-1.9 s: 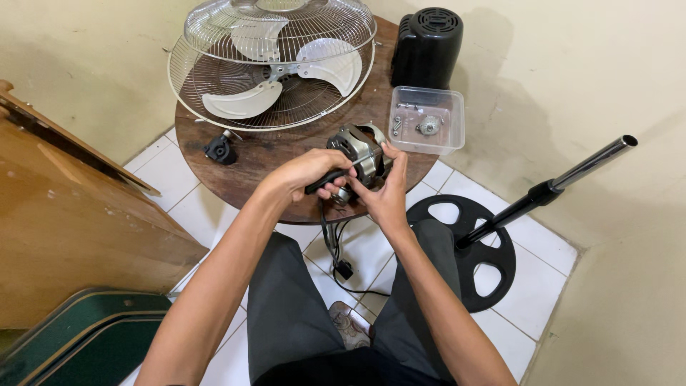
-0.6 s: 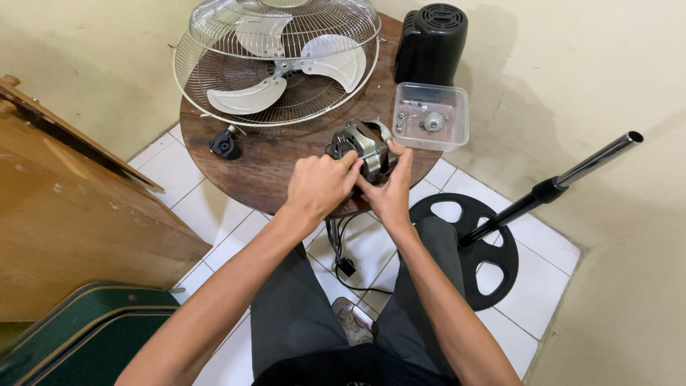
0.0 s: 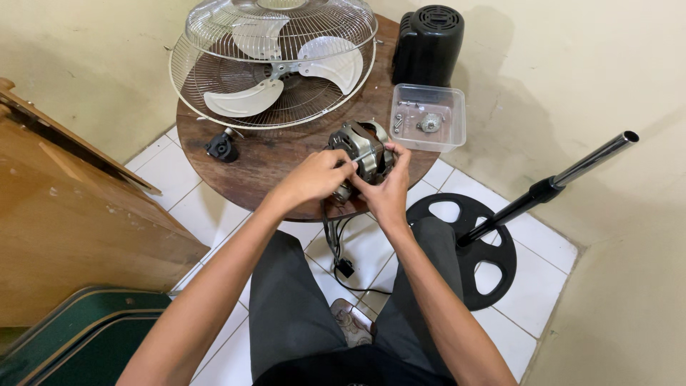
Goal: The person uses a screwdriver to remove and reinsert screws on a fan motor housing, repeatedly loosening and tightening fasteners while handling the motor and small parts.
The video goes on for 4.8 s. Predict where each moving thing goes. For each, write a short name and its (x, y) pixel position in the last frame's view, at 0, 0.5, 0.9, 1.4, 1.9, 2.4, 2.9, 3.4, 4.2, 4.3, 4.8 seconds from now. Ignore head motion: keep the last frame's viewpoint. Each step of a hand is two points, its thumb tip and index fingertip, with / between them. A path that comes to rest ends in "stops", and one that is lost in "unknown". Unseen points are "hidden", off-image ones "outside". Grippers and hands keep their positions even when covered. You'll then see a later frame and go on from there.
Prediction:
left hand: (361, 161)/(354, 164) (353, 160)/(351, 181) (358, 162)/(358, 174) (355, 163)/(345, 169) (352, 162)/(344, 169) (356, 158)/(342, 164) (343, 159)/(339, 165) (355, 164)/(350, 166) (347, 161)/(343, 168) (344, 163)/(344, 172) (346, 167)/(344, 160)

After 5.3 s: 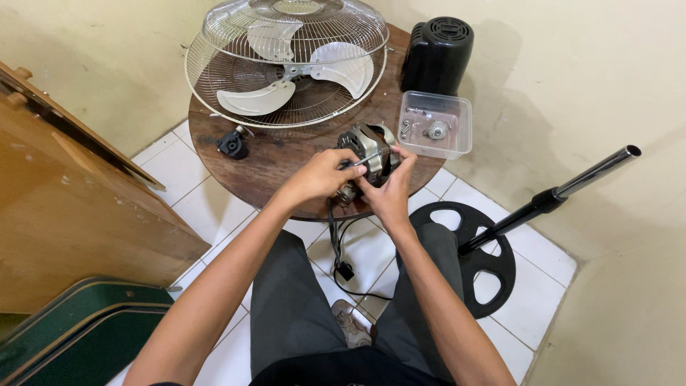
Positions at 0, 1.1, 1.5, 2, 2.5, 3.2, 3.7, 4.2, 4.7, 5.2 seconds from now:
black-handled screwdriver: (353, 164) (347, 162) (349, 162) (365, 157) (358, 159) (350, 159) (361, 155) (348, 159) (351, 160) (364, 154)
left hand: (365, 170)/(359, 172) (352, 166)/(359, 156) (361, 166)/(368, 146) (359, 167)/(367, 153) (358, 166)/(363, 154) (357, 163)/(364, 149) (342, 172)/(364, 152) (354, 165)/(361, 152) (360, 164)/(350, 159) (348, 169)/(356, 159)

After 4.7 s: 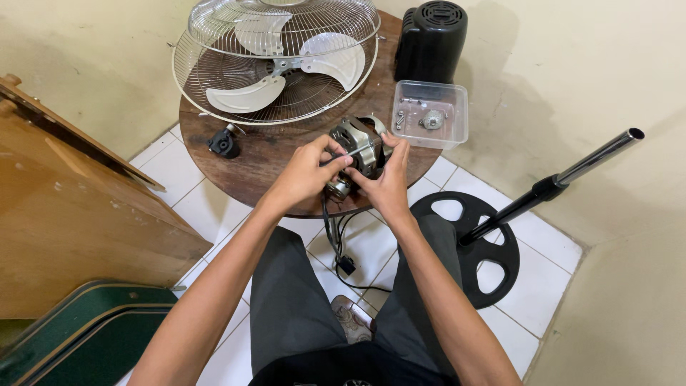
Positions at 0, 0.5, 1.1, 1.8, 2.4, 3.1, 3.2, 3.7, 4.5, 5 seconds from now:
metal fan motor with cord: (359, 147) (359, 147) (361, 147) (361, 147) (361, 148) (360, 156) (359, 155) (364, 156) (366, 149) (380, 149)
black-handled screwdriver: (343, 157) (356, 150) (342, 161) (357, 151) (355, 152) (340, 167) (327, 158) (327, 163) (308, 154) (317, 156)
left hand: (352, 160)/(342, 155) (340, 166)/(347, 155) (350, 168)/(347, 153) (350, 163)/(358, 150) (339, 171)/(355, 147) (338, 172)/(336, 162) (323, 164)/(322, 163) (356, 204)/(323, 161) (316, 184)/(305, 146) (333, 177)/(318, 153)
right hand: (349, 169)/(386, 138) (347, 169)/(386, 137) (348, 169)/(390, 141) (350, 171)/(387, 141) (350, 173)/(386, 142) (353, 181)/(384, 133) (352, 182)/(381, 134) (362, 176)/(387, 128) (365, 154)/(391, 117) (394, 135)/(409, 125)

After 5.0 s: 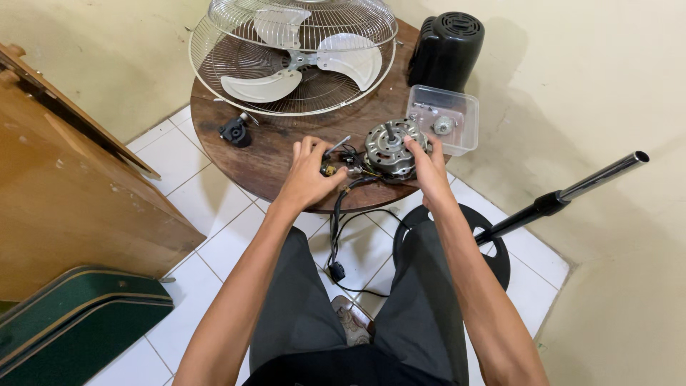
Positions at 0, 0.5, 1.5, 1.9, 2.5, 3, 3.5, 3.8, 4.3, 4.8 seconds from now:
metal fan motor with cord: (392, 150) (379, 152) (383, 156) (380, 162) (376, 166) (372, 166) (373, 164) (368, 157) stops
black-handled screwdriver: (330, 151) (326, 147) (332, 143) (351, 156) (338, 158) (331, 153) hidden hidden hidden (343, 155)
left hand: (345, 173)/(331, 149) (350, 161)/(327, 143) (353, 157)/(333, 135) (378, 179)/(361, 144) (354, 172)/(363, 148) (355, 183)/(355, 139) (384, 191)/(358, 136) (370, 185)/(357, 128) (363, 184)/(350, 125) (357, 192)/(358, 129)
right hand: (408, 137)/(420, 129) (395, 135)/(389, 144) (404, 147)/(396, 153) (405, 143)/(392, 153) (395, 167)/(395, 191) (393, 168)/(373, 193) (399, 157)/(388, 180) (394, 158)/(386, 173) (405, 165)/(394, 173) (396, 178)/(391, 172)

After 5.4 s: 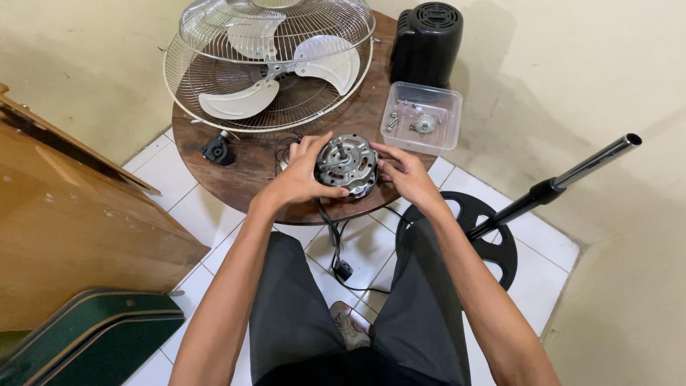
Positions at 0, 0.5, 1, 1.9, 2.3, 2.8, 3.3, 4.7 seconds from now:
black-handled screwdriver: (314, 146) (307, 128) (350, 95) (371, 98) (363, 92) (354, 94) (350, 97) (310, 142)
left hand: (346, 199)/(329, 133) (331, 129)/(328, 114) (365, 96)/(364, 91) (381, 104)/(383, 101) (375, 97)/(379, 95) (367, 97)/(371, 95) (365, 100)/(367, 97) (330, 136)/(324, 136)
right hand: (380, 165)/(372, 145) (383, 154)/(375, 135) (406, 127)/(395, 113) (392, 118)/(390, 108) (391, 130)/(388, 118) (389, 130)/(390, 124) (385, 131)/(386, 125) (390, 127)/(383, 114)

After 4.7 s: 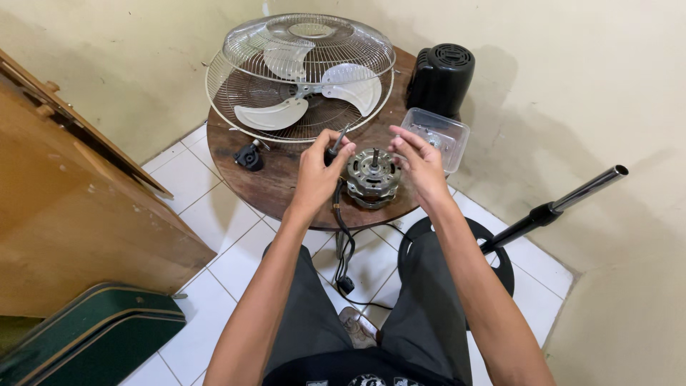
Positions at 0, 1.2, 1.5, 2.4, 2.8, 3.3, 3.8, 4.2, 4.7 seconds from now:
metal fan motor with cord: (373, 178) (368, 181) (369, 181) (372, 184) (372, 184) (370, 180) (365, 178) (358, 173) (358, 172)
black-handled screwdriver: (333, 150) (354, 145) (355, 145) (361, 153) (360, 150) (348, 143) (350, 134) (330, 129) (330, 129)
small metal fastener: hidden (382, 158) (382, 160) (379, 145) (385, 148) (389, 173) stops
left hand: (351, 145)/(345, 145) (368, 134)/(360, 135) (369, 136)/(361, 137) (384, 154)/(378, 150) (386, 153)/(376, 146) (373, 142)/(366, 140) (375, 138)/(368, 135) (357, 130)/(351, 129) (357, 130)/(351, 128)
right hand: (399, 142)/(393, 131) (390, 168)/(387, 156) (391, 172)/(384, 158) (390, 148)/(381, 147) (395, 152)/(389, 144) (395, 174)/(392, 168) (395, 174)/(391, 168) (394, 175)/(389, 168) (391, 170)/(388, 165)

